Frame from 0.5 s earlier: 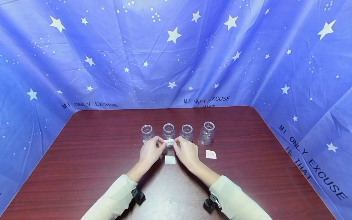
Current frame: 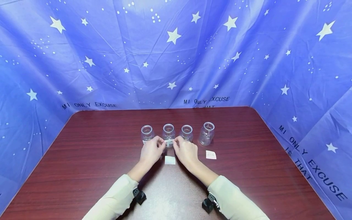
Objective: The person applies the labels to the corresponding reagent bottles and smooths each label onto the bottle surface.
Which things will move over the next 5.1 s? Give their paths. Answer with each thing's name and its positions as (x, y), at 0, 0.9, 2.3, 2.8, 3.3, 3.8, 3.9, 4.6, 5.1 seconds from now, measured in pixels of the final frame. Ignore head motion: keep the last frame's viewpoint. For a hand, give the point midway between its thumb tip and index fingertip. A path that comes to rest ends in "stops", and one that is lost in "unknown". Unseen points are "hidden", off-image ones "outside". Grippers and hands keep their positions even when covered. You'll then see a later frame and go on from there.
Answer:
left hand: (167, 144) (166, 141) (166, 139) (165, 138) (164, 139) (165, 140) (164, 141) (173, 151) (182, 155)
right hand: (177, 142) (177, 141) (175, 138) (176, 138) (176, 140) (176, 141) (176, 142) (182, 149) (190, 154)

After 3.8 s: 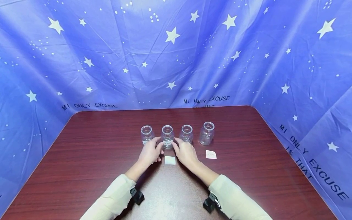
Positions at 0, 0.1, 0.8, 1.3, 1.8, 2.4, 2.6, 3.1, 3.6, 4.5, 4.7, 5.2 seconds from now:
white adhesive label: hidden hidden (183, 158) (186, 156) (187, 157) (186, 156) (186, 156) (186, 154) (185, 151) (184, 152) (184, 151) (187, 151)
left hand: (164, 141) (164, 141) (173, 151) (182, 155) (184, 158) (184, 158) (183, 157) (183, 157) (183, 157) (186, 155) stops
right hand: (176, 141) (176, 142) (182, 149) (190, 154) (192, 159) (193, 160) (192, 160) (191, 158) (189, 154) (186, 154) (187, 154) (193, 152)

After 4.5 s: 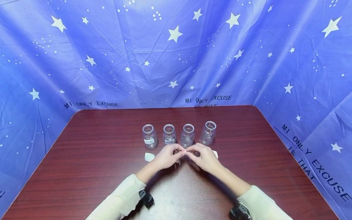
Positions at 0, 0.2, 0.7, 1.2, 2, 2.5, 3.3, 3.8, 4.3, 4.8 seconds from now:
white adhesive label: (185, 151) (186, 150) (188, 150) (195, 146) (196, 146) (196, 147) (190, 145) stops
left hand: (188, 154) (188, 154) (189, 154) (187, 160) (187, 166) (188, 164) (191, 146) (188, 148) stops
right hand: (188, 154) (188, 153) (195, 151) (202, 145) (204, 145) (203, 146) (197, 148) (193, 151) (198, 146) (199, 146)

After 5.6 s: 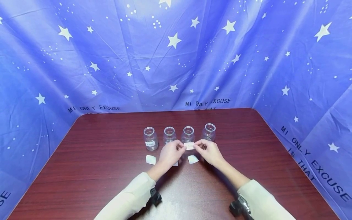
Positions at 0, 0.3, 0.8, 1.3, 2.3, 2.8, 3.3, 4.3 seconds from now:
right hand: (197, 147) (198, 145) (198, 145) (197, 144) (196, 139) stops

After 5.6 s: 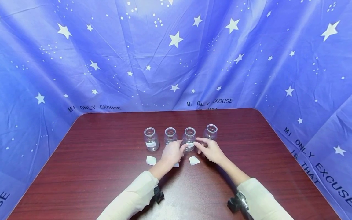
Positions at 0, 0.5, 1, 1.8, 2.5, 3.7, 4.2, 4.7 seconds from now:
white adhesive label: hidden (213, 158) (213, 158) (214, 157) (214, 157) (211, 154) (209, 153) (209, 152)
left hand: (187, 144) (193, 151) (207, 156) (212, 161) (212, 160) (209, 159) (212, 156) (211, 154)
right hand: (197, 142) (201, 144) (212, 151) (218, 158) (217, 160) (215, 155) stops

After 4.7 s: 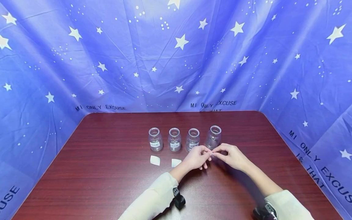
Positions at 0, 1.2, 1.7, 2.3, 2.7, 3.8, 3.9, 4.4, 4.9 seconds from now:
white adhesive label: (212, 153) (212, 152) (214, 150) (220, 148) (222, 149) (220, 148) (219, 148) (214, 146) (212, 147)
left hand: (215, 155) (215, 155) (213, 156) (215, 161) (216, 164) (214, 161) (215, 158) (215, 147) (214, 146)
right hand: (216, 155) (216, 154) (222, 150) (228, 148) (232, 148) (229, 148) (228, 148) (222, 147) (218, 150)

